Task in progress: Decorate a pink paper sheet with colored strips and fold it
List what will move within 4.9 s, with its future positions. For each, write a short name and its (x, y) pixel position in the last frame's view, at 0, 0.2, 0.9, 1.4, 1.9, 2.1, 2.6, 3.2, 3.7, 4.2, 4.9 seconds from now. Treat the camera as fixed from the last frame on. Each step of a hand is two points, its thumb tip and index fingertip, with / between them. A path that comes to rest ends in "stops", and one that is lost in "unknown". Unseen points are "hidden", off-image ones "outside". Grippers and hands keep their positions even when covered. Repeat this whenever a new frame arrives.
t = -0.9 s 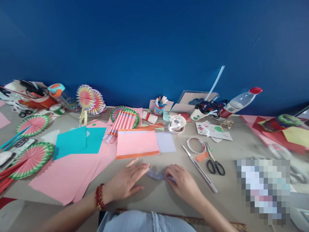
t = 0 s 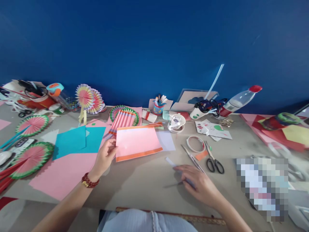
pink paper sheet with orange borders: (138, 142) (143, 152) (151, 168) stops
lavender paper strip: (177, 184) (187, 182) (157, 177) (150, 170) (142, 178) (141, 179) (141, 181) stops
left hand: (117, 146)/(117, 142) (120, 153)/(120, 148) (138, 173)/(141, 160) (142, 168)/(140, 170) (131, 174)/(128, 177) (130, 174)/(127, 177) (129, 177)/(127, 179) stops
right hand: (187, 182)/(183, 185) (192, 180)/(190, 183) (170, 171)/(168, 174) (161, 169)/(157, 169) (158, 174)/(156, 178) (156, 175)/(154, 179) (156, 176)/(155, 178) (157, 177)/(156, 179) stops

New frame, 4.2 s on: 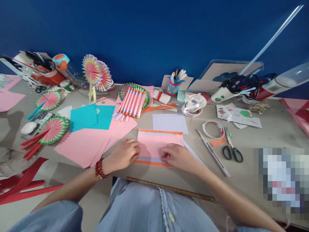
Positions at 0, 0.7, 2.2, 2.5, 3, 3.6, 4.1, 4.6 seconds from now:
lavender paper strip: (151, 159) (150, 159) (150, 159) (151, 159) (156, 161) (163, 161) (160, 161) hidden
left hand: (139, 154)/(136, 156) (140, 154)/(136, 156) (139, 155)/(135, 156) (138, 154)/(136, 154) (147, 169)/(156, 168) (150, 170)/(159, 167) (158, 183)/(167, 169) (164, 189)/(175, 172)
right hand: (167, 158)/(166, 161) (167, 158)/(166, 161) (167, 158)/(165, 160) (167, 158)/(165, 159) (166, 158)/(164, 159) (178, 160)/(175, 162) (179, 157)/(174, 160) (194, 152)/(194, 150)

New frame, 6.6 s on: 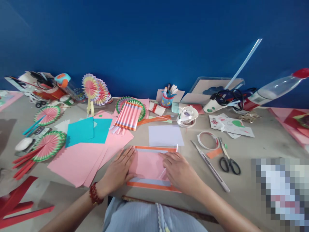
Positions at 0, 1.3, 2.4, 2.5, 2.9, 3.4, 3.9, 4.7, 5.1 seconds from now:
lavender paper strip: (152, 151) (176, 147) (176, 146) (176, 146) (176, 145) (177, 144) (177, 145) (182, 149) (184, 152)
left hand: (136, 172)/(136, 152) (163, 161)/(168, 156) (163, 159)/(169, 154) (164, 159)/(169, 155) (164, 159)/(169, 154) (163, 159)/(169, 154) (164, 160)/(169, 155) (165, 164)/(170, 153) (170, 169)/(175, 154)
right hand: (168, 168)/(164, 168) (177, 152)/(178, 156) (177, 152)/(177, 156) (176, 152)/(178, 155) (177, 152)/(181, 155) (178, 151)/(181, 155) (179, 152)/(181, 155) (181, 152)/(182, 154) (182, 153)/(185, 154)

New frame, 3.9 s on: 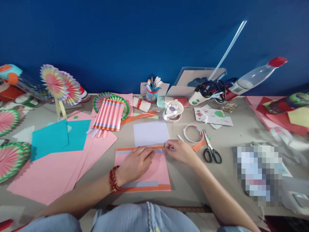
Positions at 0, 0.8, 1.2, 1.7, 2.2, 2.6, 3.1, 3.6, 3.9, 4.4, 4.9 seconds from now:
lavender paper strip: (159, 151) (164, 151) (166, 150) (167, 156) (158, 152) (158, 151) (156, 150) (155, 150) (155, 150) (154, 150) (155, 153)
left hand: (150, 160)/(156, 154) (153, 164)/(156, 152) (158, 168)/(162, 152) (164, 159)/(163, 147) (153, 154)/(156, 152) (153, 153)/(154, 153) (153, 153)/(154, 153) (152, 152)/(154, 152) (153, 153)/(154, 153) (152, 154)/(154, 154) (157, 160)/(160, 146)
right hand: (166, 149)/(168, 151) (167, 149)/(169, 150) (168, 150)/(172, 151) (168, 149)/(163, 155) (173, 155)/(166, 152) (172, 159)/(163, 153) (172, 159)/(163, 152) (170, 159)/(162, 153) (173, 157)/(164, 149) (171, 158)/(163, 152) (162, 156)/(159, 143)

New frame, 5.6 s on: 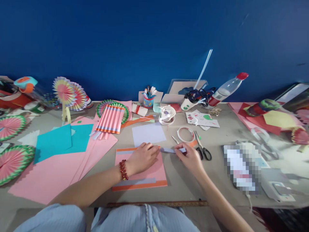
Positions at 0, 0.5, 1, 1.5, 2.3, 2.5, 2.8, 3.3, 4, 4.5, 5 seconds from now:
lavender paper strip: (136, 182) (136, 182) (136, 182) (140, 181) (119, 183) stops
lavender paper strip: (172, 151) (171, 153) (177, 156) (170, 166) (161, 178) (161, 179) (161, 179) (161, 179) (163, 179) stops
left hand: (157, 159)/(162, 150) (157, 159)/(162, 151) (155, 162)/(159, 155) (161, 163)/(158, 167) (150, 188)/(155, 185) (150, 187)/(156, 184) stops
right hand: (176, 149)/(176, 151) (179, 155)/(176, 156) (183, 159)/(179, 156) (171, 167)/(167, 165) (165, 177)/(165, 181) (164, 177)/(164, 181) (164, 177)/(164, 182) (165, 177)/(163, 181) (168, 176)/(172, 181) (168, 175)/(171, 179) (169, 176)/(171, 178)

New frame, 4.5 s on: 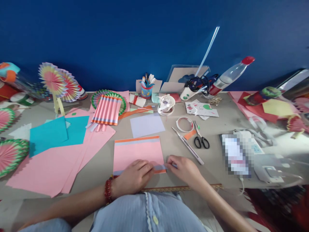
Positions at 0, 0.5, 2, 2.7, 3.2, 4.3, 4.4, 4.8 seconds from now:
left hand: (150, 174)/(155, 171) (149, 174)/(155, 171) (161, 178)/(168, 168) (161, 177)/(161, 177) (160, 178)/(160, 178) stops
right hand: (167, 164)/(169, 167) (168, 164)/(169, 167) (165, 175)/(160, 161) (173, 177)/(164, 169) stops

